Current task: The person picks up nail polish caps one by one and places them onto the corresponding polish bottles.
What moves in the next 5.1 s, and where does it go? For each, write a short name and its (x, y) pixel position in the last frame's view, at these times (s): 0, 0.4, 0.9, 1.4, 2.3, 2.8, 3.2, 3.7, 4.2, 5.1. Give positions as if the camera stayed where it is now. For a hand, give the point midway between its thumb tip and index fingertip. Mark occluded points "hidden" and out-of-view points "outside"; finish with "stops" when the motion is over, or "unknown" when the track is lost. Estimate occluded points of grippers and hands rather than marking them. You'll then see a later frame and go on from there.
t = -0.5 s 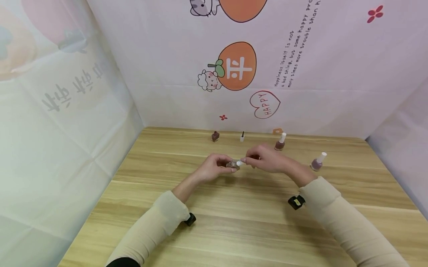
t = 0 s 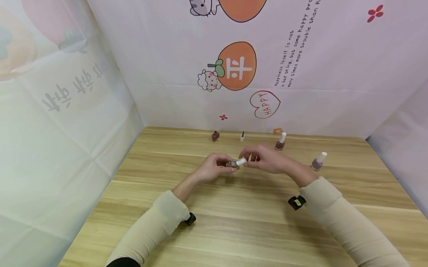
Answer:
gray-brown nail polish bottle: (232, 165) (232, 165) (233, 165) (233, 165) (233, 166) (236, 166) (236, 167) (222, 161) (207, 155) (194, 148)
white cap of gray-brown polish: (241, 162) (240, 162) (241, 162) (241, 162) (240, 164) (238, 160) (237, 161) (222, 155) (206, 149) (193, 143)
left hand: (240, 167) (240, 168) (241, 168) (240, 168) (242, 169) (242, 168) (241, 167) (227, 161) (212, 154) (199, 147)
right hand: (246, 162) (246, 162) (246, 165) (244, 163) (245, 165) (243, 162) (240, 162) (227, 156) (212, 148) (198, 142)

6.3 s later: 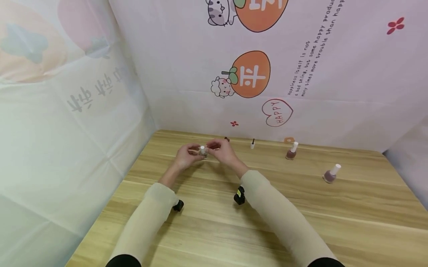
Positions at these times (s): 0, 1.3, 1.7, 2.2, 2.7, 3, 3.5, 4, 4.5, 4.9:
left hand: (206, 152) (226, 159) (232, 150) (229, 144) (230, 144) stops
right hand: (211, 147) (249, 159) (260, 152) (259, 146) stops

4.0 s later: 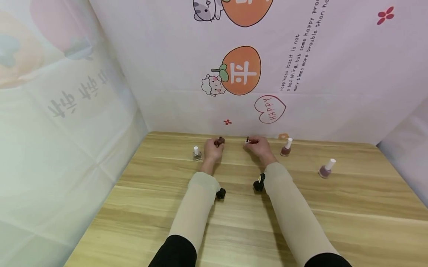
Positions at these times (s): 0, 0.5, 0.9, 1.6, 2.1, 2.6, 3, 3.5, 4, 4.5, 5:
dark maroon nail polish bottle: (220, 142) (220, 142) (220, 142) (224, 145) (228, 153) (233, 159) (237, 163) stops
white brush cap of maroon polish: (247, 142) (247, 143) (248, 143) (252, 146) (256, 151) (261, 153) (261, 156) (261, 155) (259, 156) (258, 156) (256, 157)
left hand: (226, 143) (226, 143) (227, 143) (230, 146) (235, 156) (240, 162) (244, 165) (246, 168) stops
right hand: (250, 143) (250, 143) (250, 144) (254, 147) (259, 153) (265, 153) (266, 153) (265, 154) (264, 154) (262, 155) (261, 157)

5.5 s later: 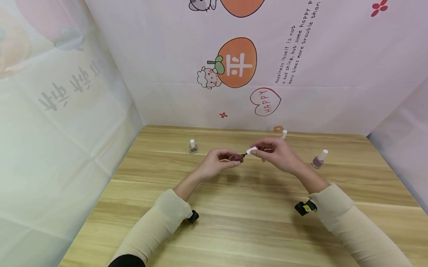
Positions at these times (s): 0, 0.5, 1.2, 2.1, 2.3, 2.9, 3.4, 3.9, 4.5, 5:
white brush cap of maroon polish: (251, 151) (250, 151) (248, 152) (247, 154) (247, 154) (247, 155) (247, 157) (246, 159) stops
right hand: (255, 151) (254, 152) (251, 153) (250, 154) (250, 154) (252, 156) (252, 159) (253, 161) stops

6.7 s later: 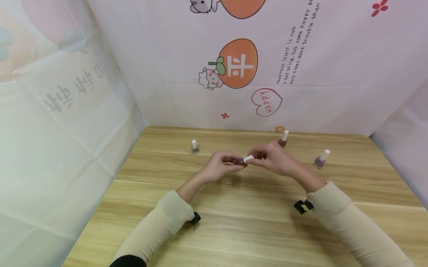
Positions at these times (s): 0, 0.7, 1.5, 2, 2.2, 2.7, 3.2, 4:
dark maroon nail polish bottle: (241, 162) (243, 161) (245, 162) (243, 159) (244, 158) (245, 155) (243, 146) hidden
white brush cap of maroon polish: (249, 159) (245, 154) (246, 156) (245, 153) (245, 151) (246, 147) (244, 139) hidden
left hand: (248, 165) (251, 162) (251, 165) (248, 161) (248, 160) (249, 155) (246, 146) unknown
right hand: (251, 162) (249, 156) (249, 157) (250, 154) (250, 152) (251, 147) (249, 139) unknown

